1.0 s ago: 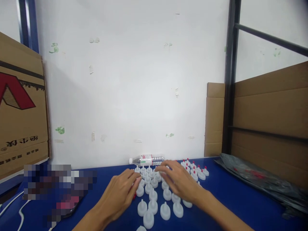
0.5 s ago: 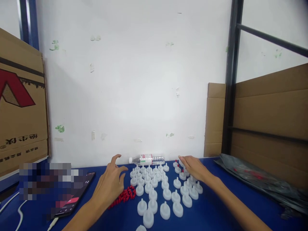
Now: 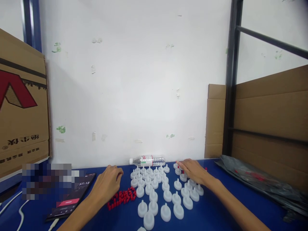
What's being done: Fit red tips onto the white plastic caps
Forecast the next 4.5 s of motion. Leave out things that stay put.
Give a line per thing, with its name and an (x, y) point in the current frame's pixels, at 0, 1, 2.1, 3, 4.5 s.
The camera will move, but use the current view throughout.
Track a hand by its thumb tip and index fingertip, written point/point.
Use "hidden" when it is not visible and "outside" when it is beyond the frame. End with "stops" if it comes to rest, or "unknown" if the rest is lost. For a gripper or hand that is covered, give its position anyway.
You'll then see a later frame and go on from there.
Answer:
white plastic cap: hidden hidden hidden (170, 171) (154, 185)
left hand: (119, 173)/(123, 176) (123, 183)/(122, 187) (112, 199)/(113, 199) (113, 194)/(112, 193) (148, 183)/(151, 185)
right hand: (178, 162)/(182, 172) (175, 163)/(174, 168) (168, 171)/(165, 170) (168, 167)/(168, 171) (156, 191)/(152, 181)

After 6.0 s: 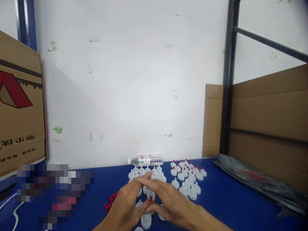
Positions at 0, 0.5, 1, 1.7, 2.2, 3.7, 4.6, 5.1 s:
white plastic cap: (151, 195) (151, 201) (148, 192) (173, 163) (196, 173) hidden hidden hidden
small red tip: (151, 198) (151, 204) (161, 185) (170, 166) (194, 171) hidden hidden hidden
white plastic cap: hidden hidden hidden hidden hidden (157, 177) (153, 186) (152, 189)
small red tip: hidden hidden hidden hidden (110, 199) hidden hidden (150, 191)
left hand: (147, 196)/(152, 176) (148, 203)/(156, 184) (144, 187)/(148, 182) (112, 195)/(110, 192) (109, 202)/(110, 195) (142, 186)/(150, 185) (145, 190)/(153, 190) (148, 192)/(151, 190)
right hand: (146, 215)/(140, 180) (145, 221)/(136, 189) (149, 203)/(140, 181) (171, 164)/(171, 164) (194, 176)/(196, 175) (158, 180)/(155, 179) (154, 190)/(150, 189) (154, 192)/(151, 191)

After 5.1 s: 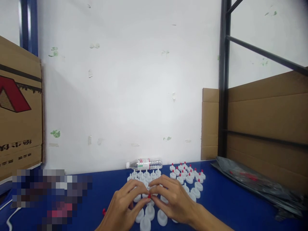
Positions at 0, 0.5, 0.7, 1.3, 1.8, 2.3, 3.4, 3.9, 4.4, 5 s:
white plastic cap: (151, 193) (146, 200) (146, 201) (146, 202) (170, 160) (175, 161) (180, 163) (189, 174) hidden hidden
small red tip: (149, 196) (150, 200) (154, 192) (164, 172) (170, 159) (173, 160) (179, 159) hidden hidden hidden
left hand: (147, 196)/(150, 194) (148, 210)/(153, 188) (149, 214)/(158, 203) (150, 213)/(159, 202) (114, 165)/(124, 158) (116, 179)/(121, 179) (120, 191)/(117, 197) (118, 196)/(116, 197) (116, 198)/(114, 197) (113, 199)/(110, 201)
right hand: (153, 196)/(150, 196) (154, 204)/(148, 206) (155, 204)/(147, 206) (154, 206)/(147, 206) (172, 161)/(170, 160) (174, 158)/(174, 160) (179, 159)/(180, 162) (191, 179)/(189, 180) (192, 185)/(187, 181) (187, 187)/(184, 185)

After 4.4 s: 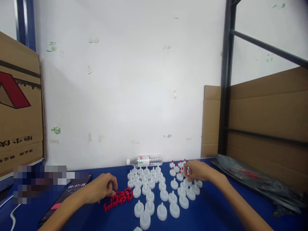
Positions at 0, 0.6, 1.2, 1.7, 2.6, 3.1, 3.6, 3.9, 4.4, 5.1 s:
white plastic cap: (184, 185) (183, 184) (163, 170) (153, 184) (151, 190) (152, 189) (151, 192) (149, 193) (160, 170) (180, 175)
small red tip: (116, 193) (114, 193) (131, 191) (150, 188) hidden hidden hidden hidden hidden hidden
left hand: (117, 194)/(115, 192) (114, 194)/(111, 196) (134, 178)/(138, 178) (149, 189)/(151, 193) (157, 195)/(154, 199) (157, 204)/(153, 181) (157, 206)/(156, 186) (158, 210)/(156, 190) (143, 188)/(142, 161) (114, 183)/(112, 188)
right hand: (192, 182)/(187, 178) (187, 184)/(184, 182) (166, 169)/(162, 172) (153, 189)/(150, 180) (153, 194)/(145, 188) (156, 201)/(146, 198) (153, 201)/(148, 201) (153, 203)/(148, 203) (163, 175)/(160, 177) (182, 179)/(183, 181)

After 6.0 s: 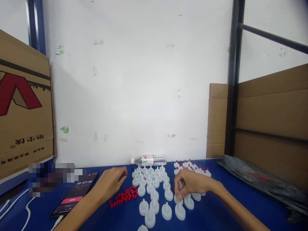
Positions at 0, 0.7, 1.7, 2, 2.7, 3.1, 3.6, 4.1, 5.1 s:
white plastic cap: (178, 199) (160, 191) (152, 188) (156, 193) (175, 170) (178, 175) hidden hidden hidden
small red tip: hidden hidden (156, 193) (158, 201) hidden hidden hidden hidden hidden
white plastic cap: (168, 194) (168, 194) (168, 194) (168, 194) (168, 194) (168, 194) (168, 194) (169, 195) (159, 184)
left hand: (124, 175)/(126, 178) (152, 199)/(160, 199) (159, 197)/(155, 178) (165, 209)/(163, 199) (129, 171)/(132, 172) (123, 172)/(127, 171) (134, 182)/(135, 187) (132, 183)/(135, 189) (148, 188)/(154, 188)
right hand: (176, 200)/(178, 195) (161, 193)/(155, 192) (158, 194)/(152, 191) (163, 197)/(152, 198) (172, 164)/(173, 167) (176, 170)/(177, 172) (171, 180)/(170, 183) (169, 201)/(169, 193) (161, 189)/(156, 179)

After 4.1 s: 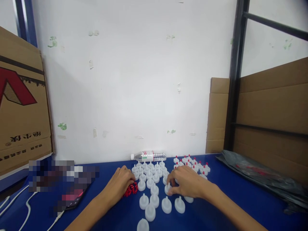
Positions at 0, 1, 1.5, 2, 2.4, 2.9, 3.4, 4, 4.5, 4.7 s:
white plastic cap: (168, 189) (159, 180) (159, 185) (157, 193) (156, 192) (171, 164) hidden hidden hidden hidden
small red tip: hidden hidden hidden (152, 198) (160, 179) (168, 163) hidden hidden hidden hidden
white plastic cap: hidden hidden hidden hidden hidden hidden (173, 183) (164, 181) (163, 187) (162, 180)
left hand: (132, 178)/(135, 184) (148, 183)/(154, 184) (150, 185)/(158, 185) (155, 198)/(161, 183) (158, 201)/(163, 185) (134, 170)/(136, 175) (130, 176)/(131, 180) (130, 177)/(131, 181) (144, 177)/(146, 179) (147, 179)/(148, 181)
right hand: (169, 195)/(169, 187) (160, 184)/(156, 175) (156, 193)/(157, 180) (152, 209)/(154, 188) (152, 205)/(150, 190) (168, 165)/(168, 165) (175, 178)/(173, 179) (164, 182)/(162, 181) (160, 187)/(162, 190) (160, 186)/(160, 183)

